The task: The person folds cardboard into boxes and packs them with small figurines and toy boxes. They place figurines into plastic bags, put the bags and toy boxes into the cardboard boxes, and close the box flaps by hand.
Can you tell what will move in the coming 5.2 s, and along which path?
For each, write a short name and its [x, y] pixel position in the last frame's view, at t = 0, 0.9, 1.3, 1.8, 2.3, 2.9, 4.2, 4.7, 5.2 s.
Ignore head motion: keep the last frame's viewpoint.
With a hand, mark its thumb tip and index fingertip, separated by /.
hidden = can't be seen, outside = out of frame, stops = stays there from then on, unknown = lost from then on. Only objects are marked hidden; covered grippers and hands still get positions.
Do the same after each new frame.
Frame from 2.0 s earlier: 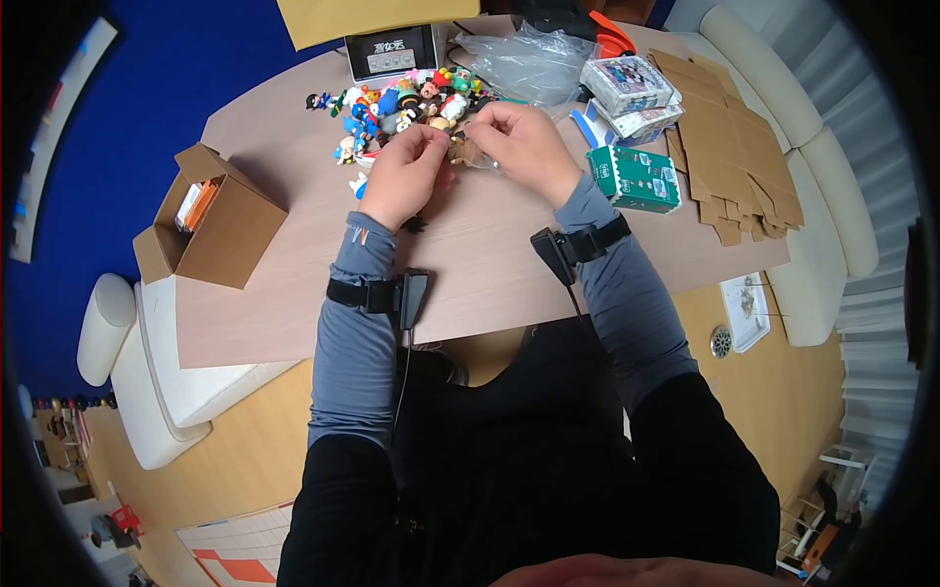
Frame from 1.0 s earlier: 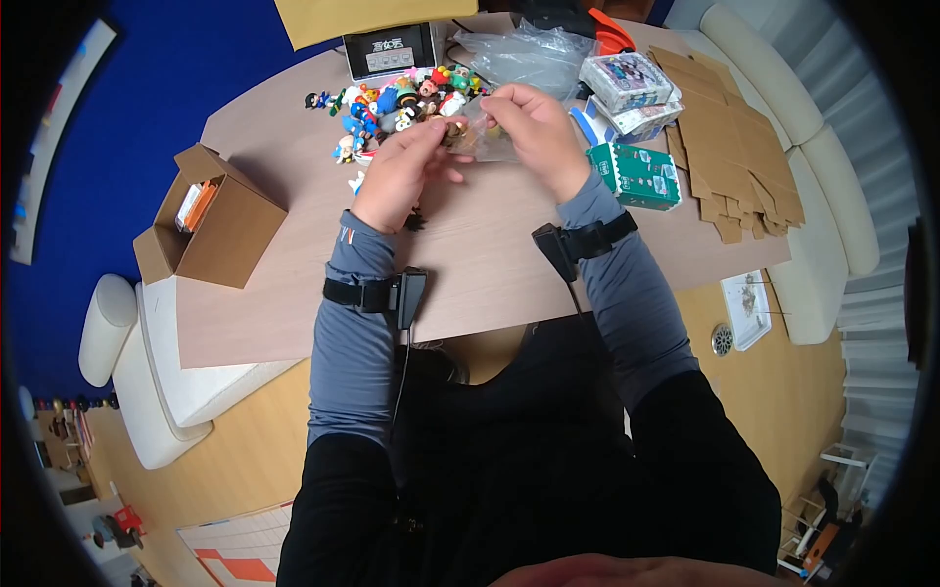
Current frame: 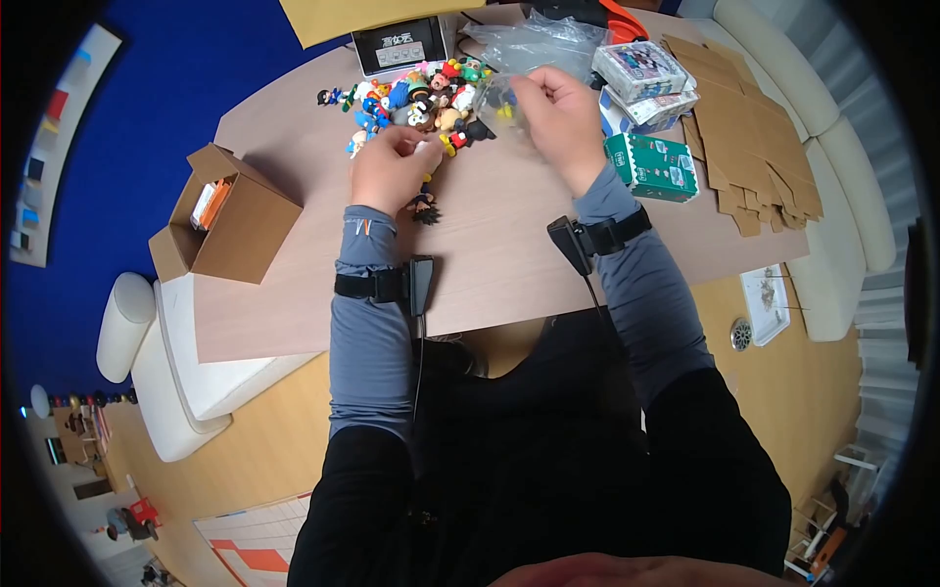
small clear plastic bag with brown figurine: [501, 106] [497, 141] [499, 141] [500, 144] [488, 133] [496, 155] [468, 151] [469, 154] [455, 152]
small white figurine: [421, 148] [454, 112] [467, 117] [485, 137] [480, 135] [493, 173] [471, 163] [474, 167] [460, 162]
left hand: [435, 146]/[417, 140] [463, 135]/[439, 96] [460, 130]/[453, 107] [472, 141]/[473, 119] [454, 124]/[446, 97] [475, 158]/[478, 138] [452, 119]/[454, 119] [456, 120]/[459, 123] [420, 111]/[431, 115]
right hand: [514, 80]/[517, 100] [482, 110]/[485, 120] [489, 104]/[487, 115] [486, 108]/[486, 121] [488, 103]/[488, 115] [494, 105]/[486, 121] [473, 108]/[472, 119] [472, 116]/[477, 125] [456, 176]/[454, 136]

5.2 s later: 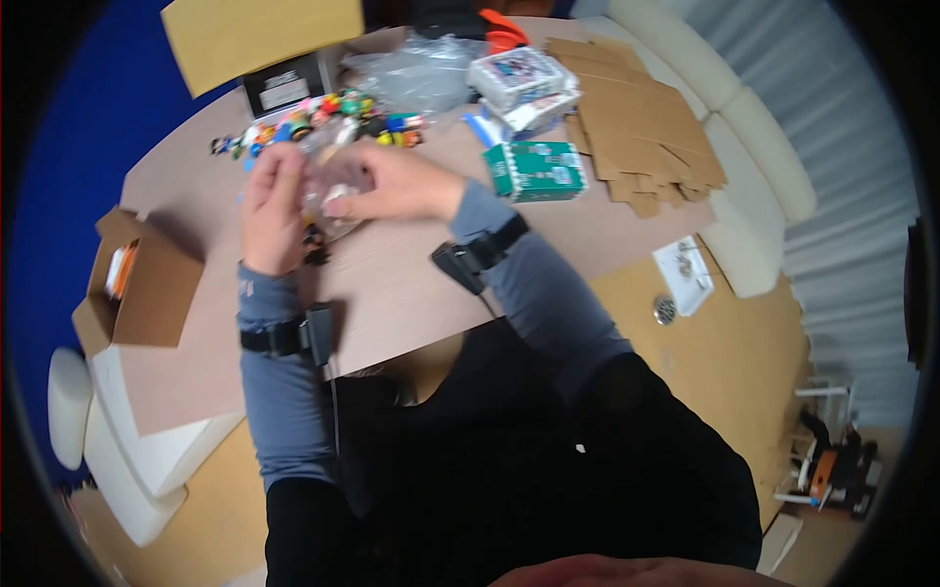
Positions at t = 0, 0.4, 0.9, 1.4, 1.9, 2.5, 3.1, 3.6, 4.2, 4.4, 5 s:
small clear plastic bag with brown figurine: [332, 191] [337, 180] [358, 175] [341, 166] [323, 153] [290, 145] [285, 143] [304, 161] [327, 164] [322, 164] [321, 179]
small white figurine: [338, 200] [342, 197] [345, 173] [322, 163] [305, 154] [270, 148] [269, 147] [302, 152] [326, 151] [323, 150] hidden
green toy box: [536, 169] [536, 169] [536, 169] [536, 169] [520, 181] [372, 120] [351, 135] [364, 144] [372, 131] [374, 129] [363, 146]
left hand: [294, 154]/[305, 157] [302, 166]/[306, 157] [354, 181]/[351, 164] [333, 158]/[340, 150] [308, 150]/[317, 142] [265, 147]/[282, 126] [276, 141]/[273, 132] [316, 152]/[301, 142] [324, 165]/[321, 138] [316, 159]/[316, 137] [318, 160]/[323, 141]
right hand: [334, 215]/[331, 174] [335, 190]/[340, 173] [345, 151]/[348, 142] [411, 163]/[402, 130] [549, 211]/[541, 164] [416, 85]/[394, 101] [393, 96]/[375, 125] [403, 88]/[387, 129] [387, 87]/[388, 120] [387, 87]/[388, 121] [373, 100]/[377, 132]

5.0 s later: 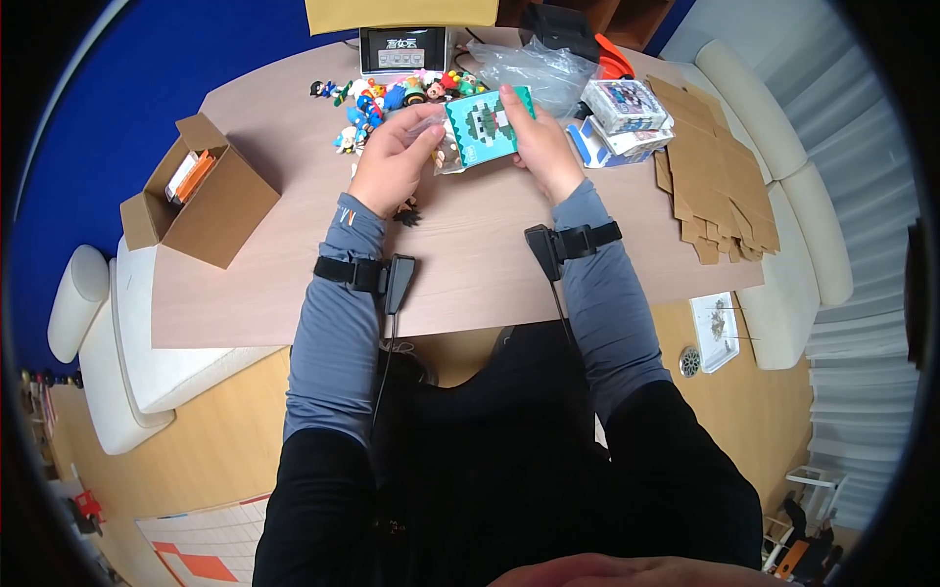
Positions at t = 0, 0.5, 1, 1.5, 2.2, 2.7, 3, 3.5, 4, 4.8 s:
green toy box: [488, 126] [475, 122] [464, 132] [473, 116] [470, 114] [463, 117] [468, 104] [405, 87] [117, 166] [226, 168]
left hand: [443, 125]/[449, 110] [442, 130]/[443, 127] [432, 121]/[412, 95] [413, 114]/[399, 86] [422, 106]/[413, 75] [454, 121]/[411, 82] [458, 129]/[420, 81] [391, 97]/[363, 66] [113, 182]/[87, 168] [231, 193]/[227, 143]
right hand: [506, 88]/[495, 118] [495, 91]/[485, 112] [493, 99]/[475, 112] [503, 92]/[486, 110] [501, 93]/[485, 111] [498, 99]/[483, 109] [507, 94]/[492, 102] [492, 97]/[459, 105] [498, 92]/[473, 98] [494, 97]/[473, 102]

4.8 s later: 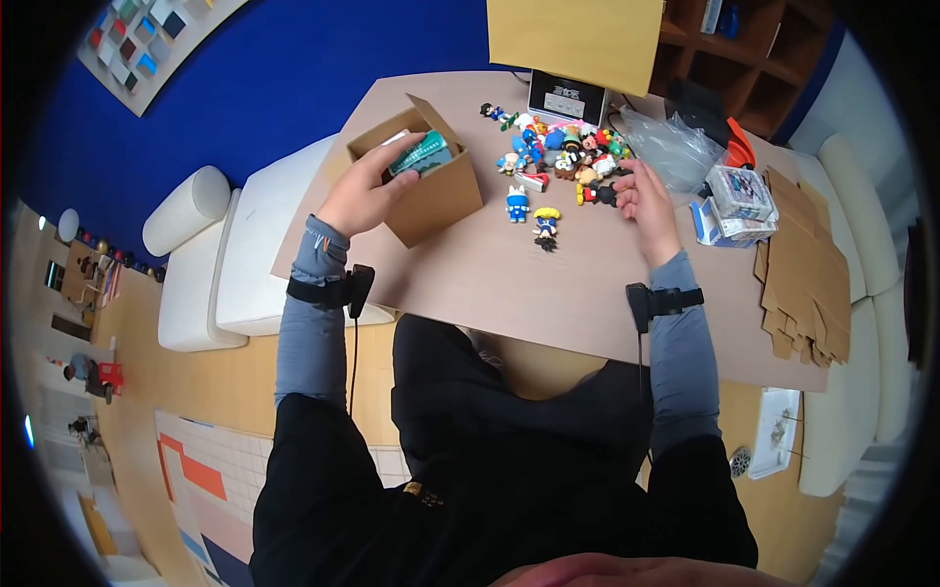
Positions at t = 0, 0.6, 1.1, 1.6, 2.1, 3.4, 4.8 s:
green toy box: [420, 154] [465, 207] [446, 208] [446, 208] hidden hidden hidden
cardboard box with toy boxes inside: [421, 176] [446, 199] [436, 202] [441, 207] [443, 203] [452, 205] [381, 114]
left hand: [417, 175]/[421, 135] [448, 195]/[441, 193] [350, 186]/[357, 182] [407, 167]/[387, 145] [423, 181]/[381, 112] [438, 239]/[450, 191] [391, 112]/[381, 101]
right hand: [637, 163]/[620, 163] [637, 165]/[619, 168] [531, 172]/[528, 155] [473, 199]/[471, 171] [482, 179]/[514, 123] [486, 230]/[487, 186] [590, 168]/[587, 162]

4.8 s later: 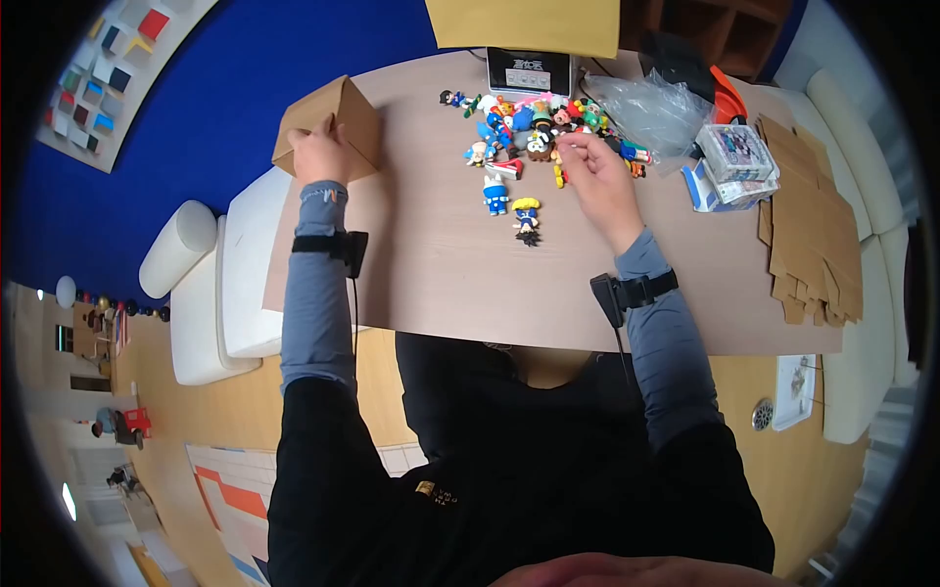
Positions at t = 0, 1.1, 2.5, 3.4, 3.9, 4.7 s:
empty foldable cardboard box: [812, 227] [812, 227] [816, 225] [850, 192] [636, 222] [642, 181]
left hand: [340, 126]/[328, 116] [592, 167]/[597, 164] [576, 166]/[577, 170] [580, 169]/[581, 163] [559, 159]/[595, 156] [535, 148]/[528, 122]
right hand: [562, 151]/[558, 145] [593, 139]/[590, 142] [785, 252]/[816, 239] unknown

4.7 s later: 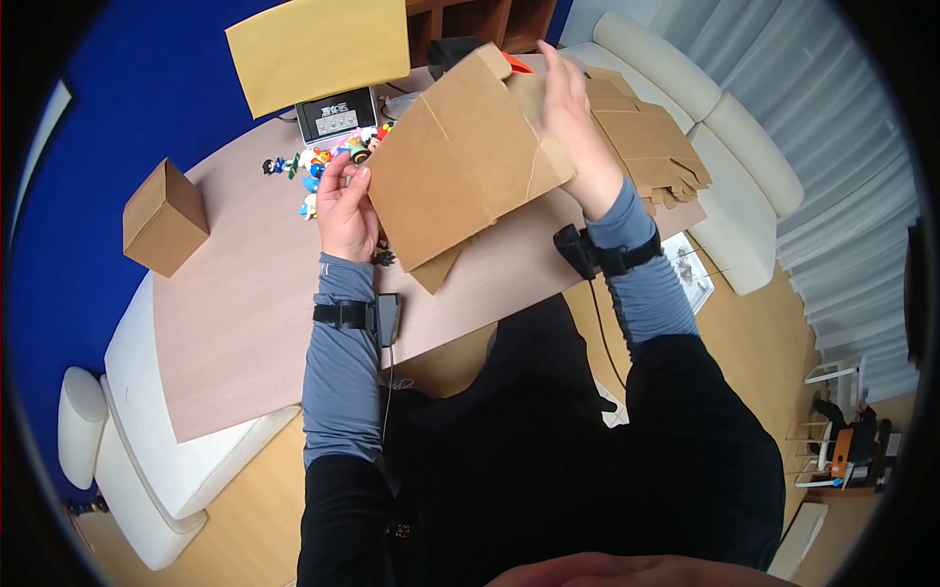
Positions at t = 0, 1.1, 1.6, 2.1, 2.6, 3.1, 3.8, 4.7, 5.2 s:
empty foldable cardboard box: [460, 161] [403, 177] [423, 165] [436, 166] [482, 160] [509, 159] [528, 177] [510, 183] [505, 182]
left hand: [362, 172]/[349, 153] [408, 196]/[391, 165] [371, 165]/[364, 170] [397, 192]/[398, 154] [417, 189]/[447, 136] [459, 167]/[476, 87] [459, 122]/[439, 84] [440, 129]/[430, 123] [452, 149]/[426, 116]
right hand: [504, 121]/[547, 46] [442, 167]/[417, 136] [493, 105]/[483, 79] [480, 131]/[500, 102] [485, 93]/[504, 109] [509, 88]/[512, 102] [486, 128]/[495, 90] [497, 148]/[492, 101] [499, 144]/[488, 109]

